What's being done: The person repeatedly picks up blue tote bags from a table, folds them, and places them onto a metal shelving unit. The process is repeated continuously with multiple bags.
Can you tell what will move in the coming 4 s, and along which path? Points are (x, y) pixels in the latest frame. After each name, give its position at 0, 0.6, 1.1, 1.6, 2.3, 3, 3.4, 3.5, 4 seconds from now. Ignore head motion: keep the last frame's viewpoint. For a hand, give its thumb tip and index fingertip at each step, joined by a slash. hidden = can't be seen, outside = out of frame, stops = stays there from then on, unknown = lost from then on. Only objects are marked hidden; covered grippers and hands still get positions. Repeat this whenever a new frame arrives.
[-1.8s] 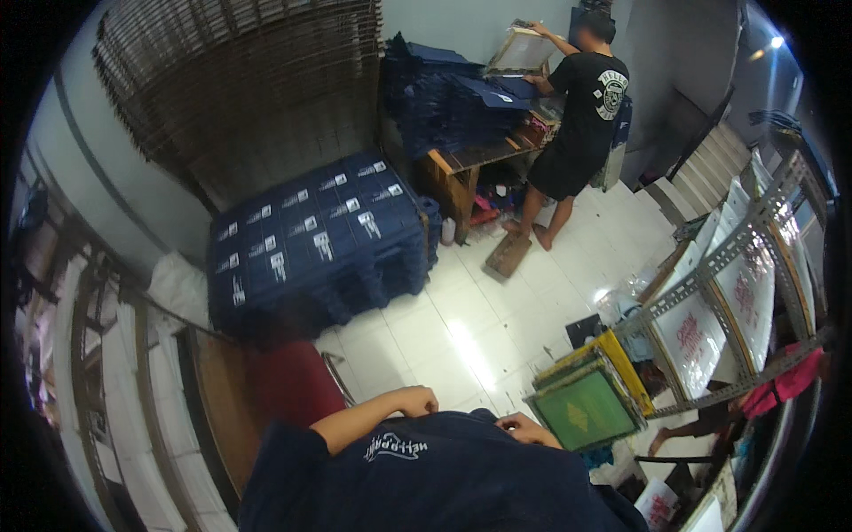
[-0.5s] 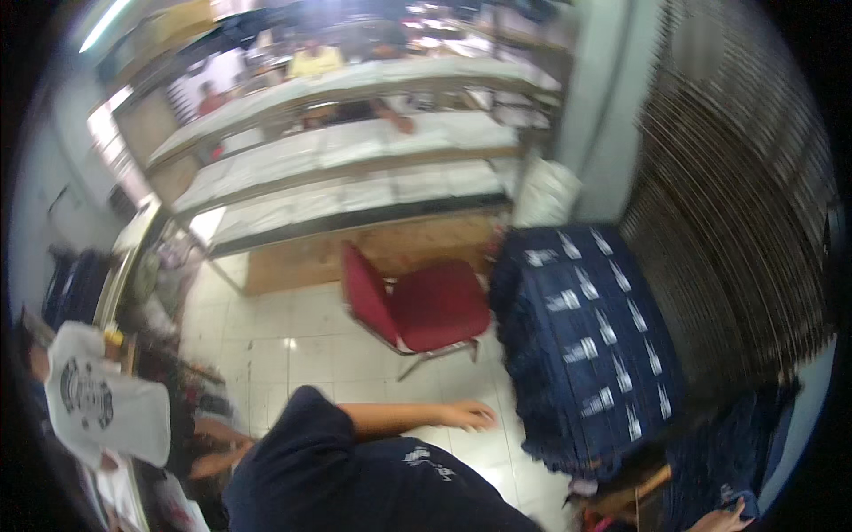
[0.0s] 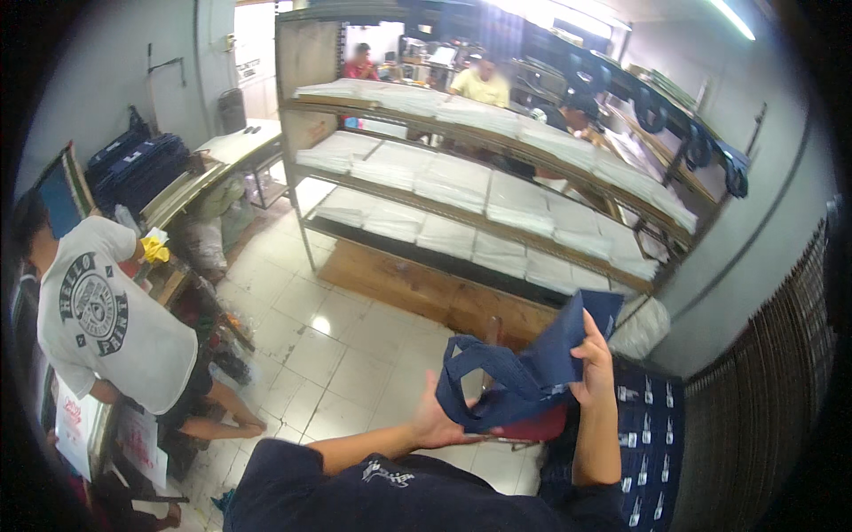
blue tote bag with white logo: (539, 362) (416, 292) (430, 34) outside (445, 6) hidden hidden hidden hidden
left hand: (437, 372)/(498, 399) (388, 312)/(382, 300) (372, 38)/(365, 18) outside outside (452, 362)/(470, 346) (489, 462)/(513, 448) (489, 476)/(513, 462) (554, 528)/(567, 509)
right hand: (582, 358)/(577, 306) (458, 278)/(446, 266) (498, 46)/(498, 25) outside (462, 1)/outside (473, 482)/(490, 494) outside outside outside

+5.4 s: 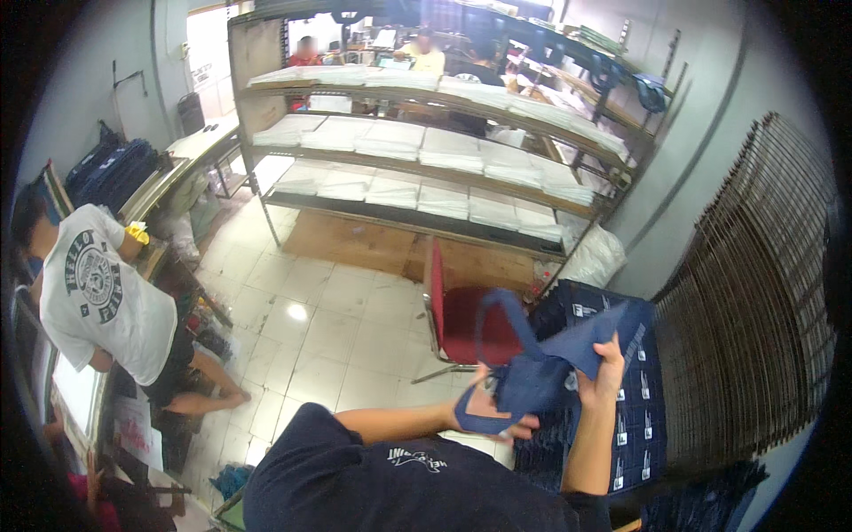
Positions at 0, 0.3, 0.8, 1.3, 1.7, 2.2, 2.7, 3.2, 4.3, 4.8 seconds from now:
blue tote bag with white logo: (566, 356) (444, 255) (380, 175) (436, 2) outside outside (404, 2) stops
left hand: (482, 359)/(533, 403) (377, 267)/(398, 267) (351, 203)/(344, 183) outside outside outside (376, 2)/outside (399, 267)/(408, 255) (480, 409)/(484, 397) (512, 397)/(513, 385)
right hand: (600, 348)/(604, 318) (505, 269)/(498, 229) (432, 192)/(424, 179) outside outside outside (450, 26)/(455, 18) (412, 440)/(420, 453) outside outside

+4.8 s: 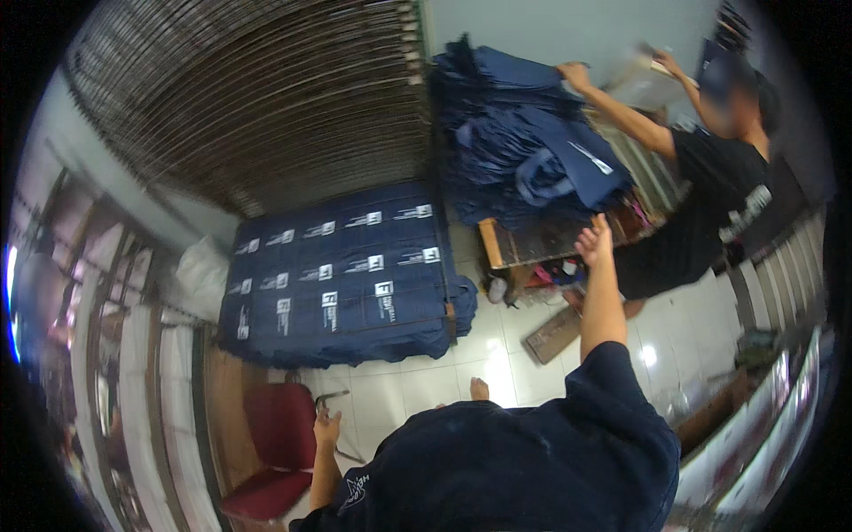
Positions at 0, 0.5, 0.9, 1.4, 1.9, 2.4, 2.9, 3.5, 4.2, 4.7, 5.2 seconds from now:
blue tote bag with white logo: (579, 162) (561, 167) (353, 305) (224, 482) (215, 458) hidden hidden hidden hidden hidden hidden
left hand: (343, 412)/(331, 408) (392, 432)/(380, 434) (326, 443)/(374, 418) outside/(237, 517) (208, 493)/(196, 484) unknown
right hand: (600, 213)/(595, 226) (602, 141)/(605, 137) (303, 259)/(302, 236) (198, 452)/(177, 432) (205, 424)/(198, 424) unknown

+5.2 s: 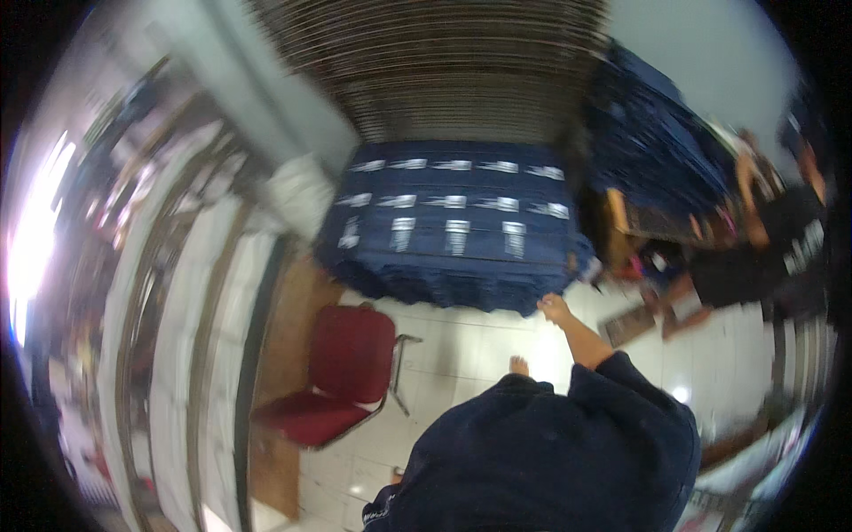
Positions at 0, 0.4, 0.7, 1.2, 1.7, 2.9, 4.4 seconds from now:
blue tote bag with white logo: hidden hidden (730, 121) (684, 136) (644, 92) (177, 341) (65, 233)
left hand: (404, 468)/(387, 467) (450, 405)/(434, 394) (494, 361)/(475, 351) (478, 379)/(456, 375) (502, 301)/(501, 305) (208, 356)/(178, 341) (42, 265)/(41, 269)
right hand: (532, 305)/(538, 302) (650, 263)/(649, 263) (704, 204)/(693, 204) (684, 138)/(677, 137) (655, 95)/(655, 93) (235, 257)/(214, 244) (69, 193)/(68, 192)

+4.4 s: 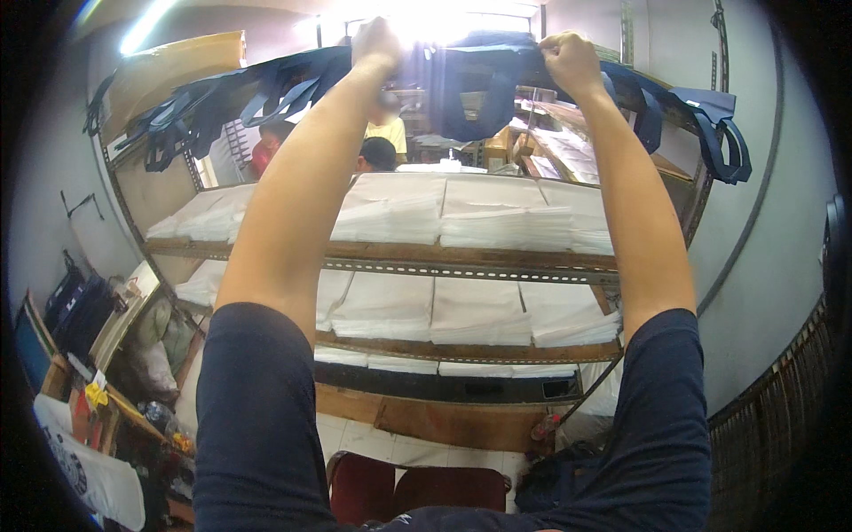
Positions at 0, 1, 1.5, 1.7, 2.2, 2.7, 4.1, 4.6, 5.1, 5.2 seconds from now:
blue tote bag with white logo: hidden hidden hidden hidden hidden hidden outside (757, 313) (640, 51) (637, 55)
left hand: (402, 36)/(395, 35) outside outside outside outside outside outside (755, 398)/(771, 297) outside (582, 15)/(579, 8)
right hand: (543, 49)/(541, 44) outside unknown

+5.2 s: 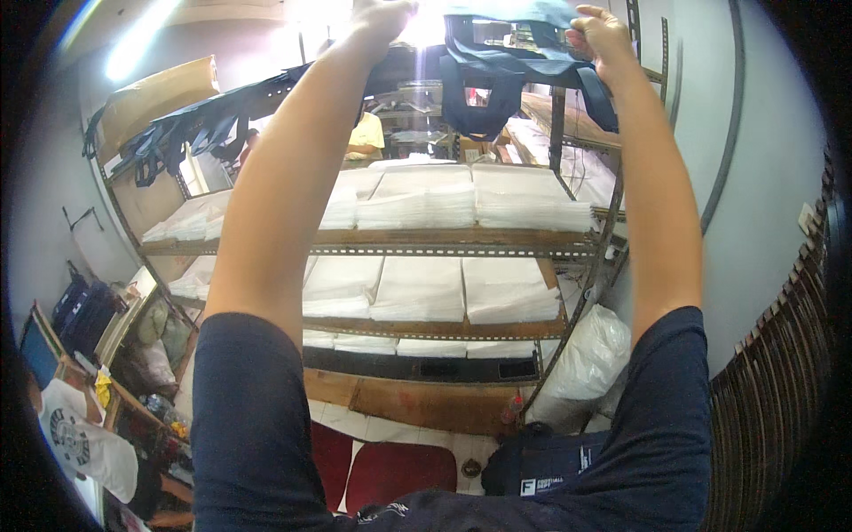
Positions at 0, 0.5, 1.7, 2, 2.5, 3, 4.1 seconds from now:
blue tote bag with white logo: (503, 24) (463, 60) hidden hidden hidden hidden hidden
left hand: (410, 5)/outside (403, 44)/(397, 40) outside/(326, 520) outside/(362, 523) outside outside unknown
right hand: (573, 19)/(573, 7) (529, 48)/(527, 44) outside outside unknown

